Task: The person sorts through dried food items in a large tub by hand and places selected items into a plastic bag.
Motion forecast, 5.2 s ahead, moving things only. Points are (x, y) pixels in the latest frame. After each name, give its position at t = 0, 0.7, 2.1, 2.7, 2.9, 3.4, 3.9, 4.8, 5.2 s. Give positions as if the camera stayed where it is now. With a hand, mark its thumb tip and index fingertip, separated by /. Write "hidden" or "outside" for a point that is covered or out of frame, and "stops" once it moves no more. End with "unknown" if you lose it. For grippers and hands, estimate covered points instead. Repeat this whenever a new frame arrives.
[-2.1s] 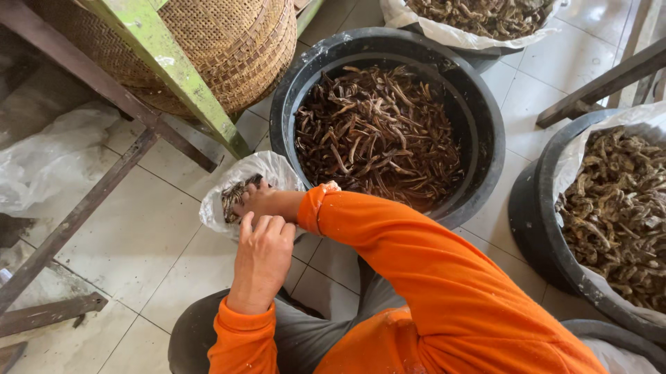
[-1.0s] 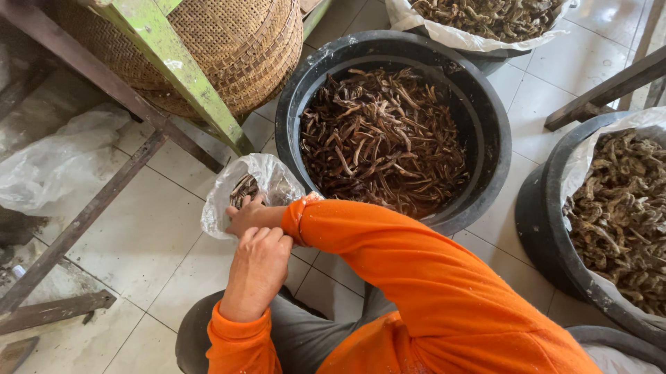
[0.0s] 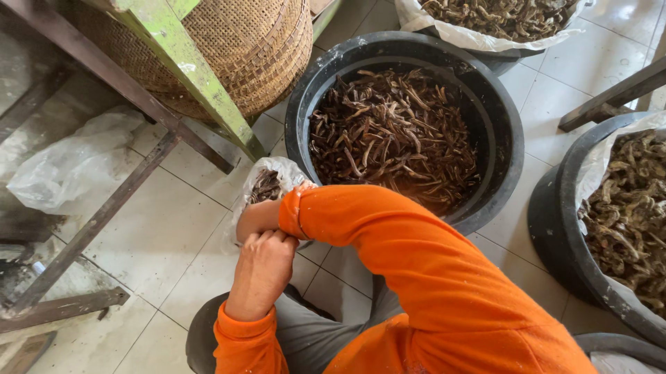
bunch of brown dried strips: hidden hidden (361, 125) (382, 142) (371, 140) (377, 145) (381, 140) (381, 147) (377, 150)
left hand: (285, 249)/(295, 244) (290, 240)/(297, 237) (315, 127)/(342, 107) (353, 148)/(365, 133) (342, 148)/(352, 132) (348, 148)/(357, 146) (354, 150)/(361, 147) (357, 153)/(366, 147) (355, 147)/(366, 138)
right hand: (267, 238)/(267, 233) (283, 209)/(264, 190) (399, 142)/(401, 125) (463, 100)/(466, 98) (464, 93)/(468, 85) (409, 118)/(405, 106) (420, 109)/(424, 105) (432, 84)/(437, 89) (401, 141)/(407, 132)

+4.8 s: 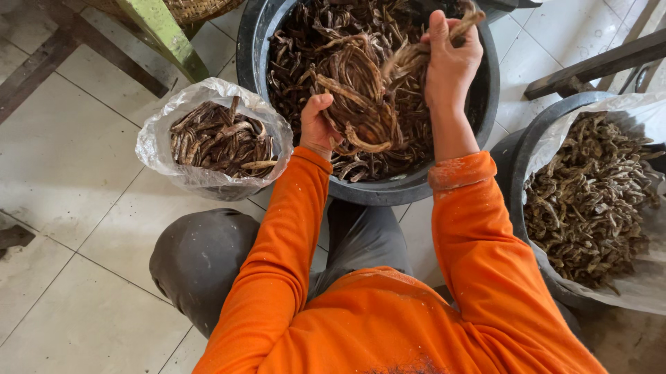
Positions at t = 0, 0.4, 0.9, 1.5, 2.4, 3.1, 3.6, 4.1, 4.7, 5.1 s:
bunch of brown dried strips: (357, 93) (352, 97) (354, 92) (337, 100) (337, 106) (357, 110) (353, 111) (359, 107) (355, 101) (355, 92)
left hand: (328, 97)/(340, 91) (327, 89)/(342, 80) (323, 81)/(334, 78) (310, 93)/(323, 82) (309, 98)/(318, 79) (333, 103)/(349, 95) (335, 99)/(348, 92) (340, 92)/(348, 93) (329, 86)/(346, 86) (320, 80)/(338, 78)
right hand: (431, 21)/(435, 30) (382, 90)/(391, 81) (419, 76)/(419, 54) (504, 169)/(502, 171) (441, 185)/(447, 184) (371, 99)/(375, 100) (445, 47)/(446, 42) (359, 84)/(376, 69) (364, 103)/(376, 93) (406, 74)/(412, 78)

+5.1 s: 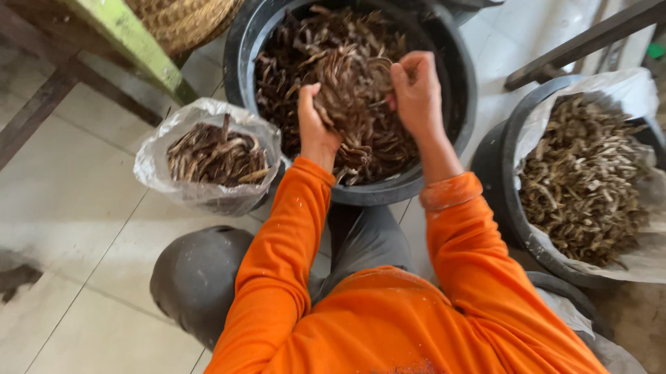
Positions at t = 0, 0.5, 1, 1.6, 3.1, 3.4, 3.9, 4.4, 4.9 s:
bunch of brown dried strips: (349, 93) (346, 88) (325, 107) (351, 94) (341, 86) (331, 89) (328, 88) (340, 90) (330, 89)
left hand: (315, 86)/(331, 82) (322, 88)/(325, 88) (302, 89)/(306, 84) (362, 96)/(341, 80) (342, 97)/(320, 76) (330, 100)/(314, 73) (330, 105)/(311, 77) (343, 107)/(321, 81) (333, 99)/(312, 92)
right hand: (395, 71)/(400, 74) (367, 91)/(372, 85) (338, 172)/(334, 157) (377, 96)/(379, 93) (366, 100)/(365, 95) (404, 70)/(405, 60) (401, 83)/(404, 79) (379, 89)/(372, 90) (351, 146)/(344, 93)

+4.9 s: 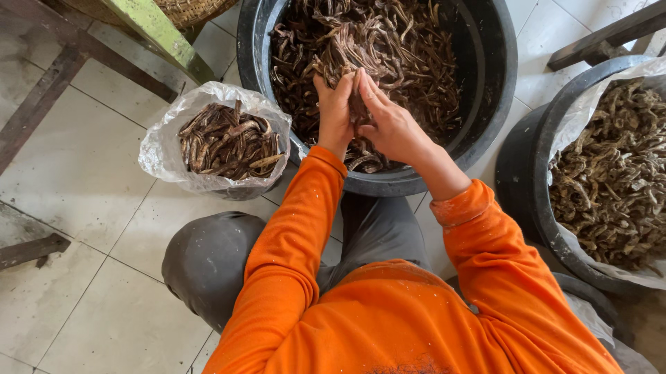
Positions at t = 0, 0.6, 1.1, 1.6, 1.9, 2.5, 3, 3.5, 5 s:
bunch of brown dried strips: (346, 64) (343, 65) (337, 56) (349, 61) (349, 57) (359, 59) (357, 64) (346, 73) (329, 91)
left hand: (348, 75)/(327, 66) (350, 74)/(317, 67) (345, 69)/(310, 66) (359, 77)/(331, 53) (355, 80)/(328, 52) (370, 84)/(348, 58) (372, 92)/(345, 49) (344, 81)/(331, 63) (319, 83)/(313, 81)
right hand: (365, 129)/(361, 71) (389, 83)/(392, 72) (416, 57)/(418, 44) (387, 76)/(384, 71) (403, 72)/(407, 47) (401, 77)/(397, 70) (421, 75)/(425, 51) (402, 88)/(406, 65) (357, 83)/(363, 70)

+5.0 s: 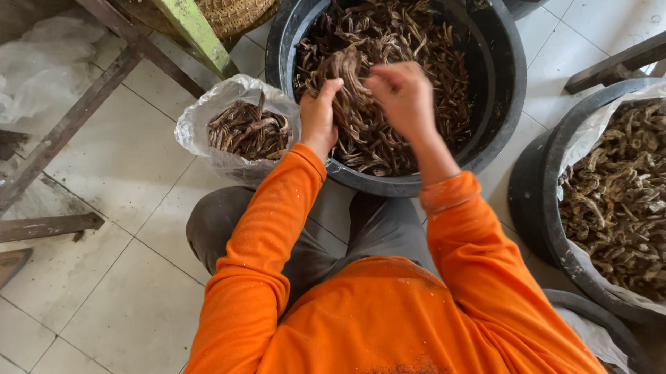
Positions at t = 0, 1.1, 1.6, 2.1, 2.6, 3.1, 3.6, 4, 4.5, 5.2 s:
bunch of brown dried strips: (347, 88) (340, 85) (349, 79) (353, 83) (349, 83) (355, 88) (353, 89) (355, 93) (335, 91) (355, 102)
left hand: (338, 81)/(334, 80) (331, 76)/(332, 77) (339, 79)/(342, 75) (351, 86)/(352, 80) (337, 80)/(341, 78) (351, 93)/(348, 89) (349, 93)/(347, 85) (351, 94)/(354, 85) (337, 83)/(335, 79) (357, 88)/(357, 87)
right hand: (372, 80)/(379, 69) (401, 56)/(401, 52) (372, 79)/(373, 76) (369, 89)/(377, 79) (388, 80)/(395, 57) (419, 55)/(427, 36) (434, 53)/(434, 46) (375, 84)/(382, 66) (408, 64)/(413, 59) (427, 73)/(433, 61)

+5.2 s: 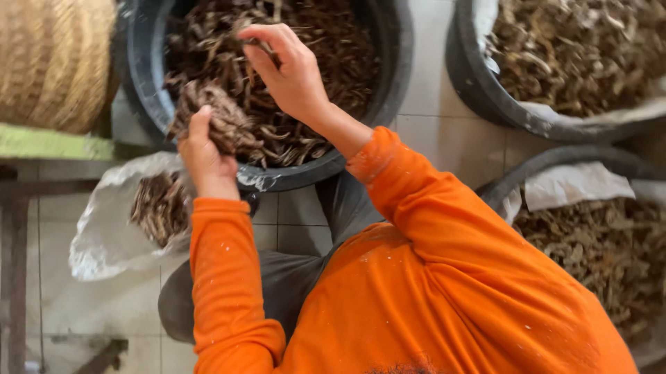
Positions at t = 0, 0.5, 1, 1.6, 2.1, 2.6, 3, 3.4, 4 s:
bunch of brown dried strips: (216, 118) (215, 108) (203, 110) (205, 105) (235, 102) (204, 103) (219, 105) (217, 109) (199, 105)
left hand: (205, 106)/(208, 101) (206, 108)/(211, 98) (208, 109)/(205, 99) (202, 112)/(200, 100) (240, 98)/(231, 76) (207, 103)/(188, 83) (217, 97)/(215, 86) (216, 98)/(214, 91) (205, 99)/(205, 95)
right hand: (254, 52)/(249, 37) (230, 116)/(228, 94) (232, 112)/(236, 98) (229, 116)/(226, 72) (254, 95)/(250, 76) (270, 47)/(275, 38) (234, 89)/(248, 77) (222, 93)/(234, 84) (228, 110)/(225, 91)

